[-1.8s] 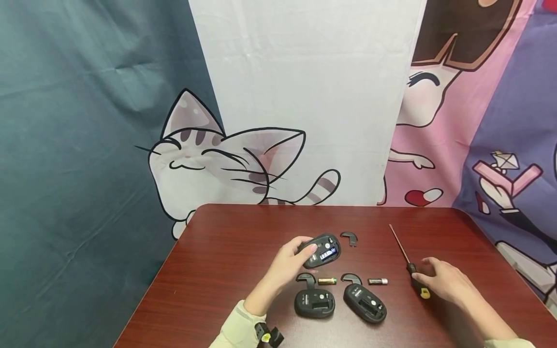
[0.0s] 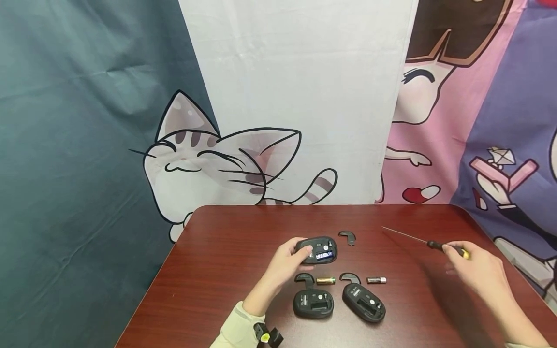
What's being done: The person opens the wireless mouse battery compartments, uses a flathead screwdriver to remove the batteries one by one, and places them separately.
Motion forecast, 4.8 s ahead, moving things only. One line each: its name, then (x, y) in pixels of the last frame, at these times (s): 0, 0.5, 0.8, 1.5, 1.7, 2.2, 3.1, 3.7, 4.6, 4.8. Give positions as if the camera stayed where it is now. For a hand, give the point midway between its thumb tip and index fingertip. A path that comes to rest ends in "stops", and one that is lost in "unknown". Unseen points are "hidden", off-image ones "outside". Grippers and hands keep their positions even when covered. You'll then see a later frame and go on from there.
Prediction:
black wireless mouse: (316, 250) (316, 252) (318, 248) (322, 247) (324, 248) (323, 247) (325, 247) (327, 248) (321, 245) (321, 245)
screwdriver with black and yellow handle: (429, 244) (429, 235) (433, 236) (442, 235) (440, 234) (428, 241) (410, 248) (387, 248) (408, 241) (406, 244)
blue battery: (324, 255) (324, 256) (325, 252) (330, 252) (331, 252) (331, 251) (333, 251) (337, 252) (328, 250) (328, 249)
left hand: (311, 247) (312, 247) (312, 244) (316, 243) (317, 243) (318, 242) (318, 243) (323, 244) (316, 240) (316, 240)
right hand: (448, 247) (452, 239) (465, 236) (479, 230) (474, 232) (458, 238) (436, 245) (405, 243) (431, 234) (430, 238)

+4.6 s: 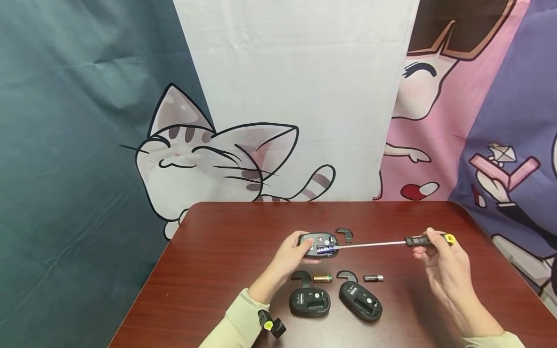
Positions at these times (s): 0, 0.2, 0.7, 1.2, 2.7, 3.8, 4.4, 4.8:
black wireless mouse: (319, 245) (318, 244) (316, 244) (318, 245) (308, 242) stops
screwdriver with black and yellow handle: (406, 242) (405, 245) (398, 253) (399, 249) (401, 240) (411, 242) (412, 244) (411, 247)
blue battery: (326, 249) (325, 249) (323, 247) (326, 247) (316, 244) stops
left hand: (314, 239) (313, 239) (310, 238) (313, 239) (303, 238) stops
right hand: (431, 234) (429, 238) (420, 249) (421, 246) (407, 252) (414, 251) (417, 254) (416, 256)

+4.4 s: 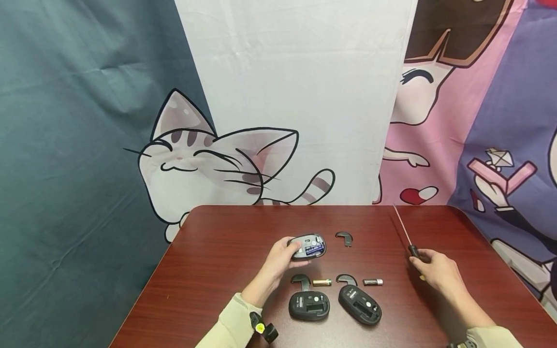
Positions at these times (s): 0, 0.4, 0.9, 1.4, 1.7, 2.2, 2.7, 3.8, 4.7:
black wireless mouse: (306, 246) (307, 247) (309, 248) (310, 248) (310, 248) (310, 248) (312, 251) stops
blue battery: (314, 248) (315, 249) (316, 250) (318, 250) (318, 249) (319, 251) (321, 254) stops
right hand: (416, 257) (415, 260) (416, 261) (415, 267) (414, 268) (414, 261) (409, 254) (373, 258) (350, 261)

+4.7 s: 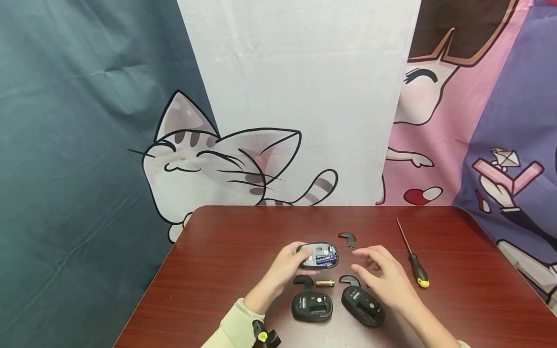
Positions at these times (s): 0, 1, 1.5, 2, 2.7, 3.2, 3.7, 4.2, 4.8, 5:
black wireless mouse: (318, 255) (318, 256) (320, 256) (320, 256) (318, 251) (320, 244) (323, 245) (327, 248) (330, 253) (334, 254)
blue battery: (326, 258) (328, 260) (329, 260) (331, 261) (338, 253) (353, 238) (362, 234) (365, 232) stops
left hand: (312, 250) (314, 250) (315, 250) (317, 250) (313, 246) (314, 239) (318, 239) (323, 245) (326, 247) (329, 249)
right hand: (353, 261) (336, 262) (335, 263) (337, 264) (347, 254) (361, 240) (370, 236) stops

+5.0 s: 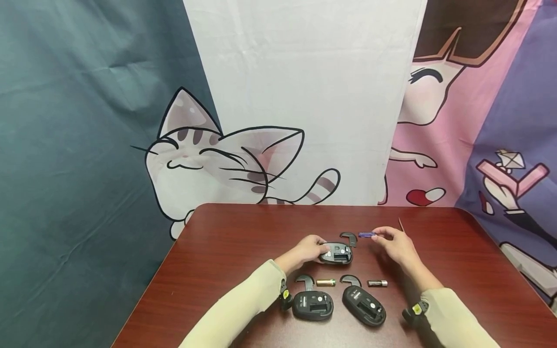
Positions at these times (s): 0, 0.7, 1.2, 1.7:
black wireless mouse: (335, 253) (345, 257) (351, 256) (354, 256)
left hand: (330, 248) (341, 251) (346, 252) (348, 251)

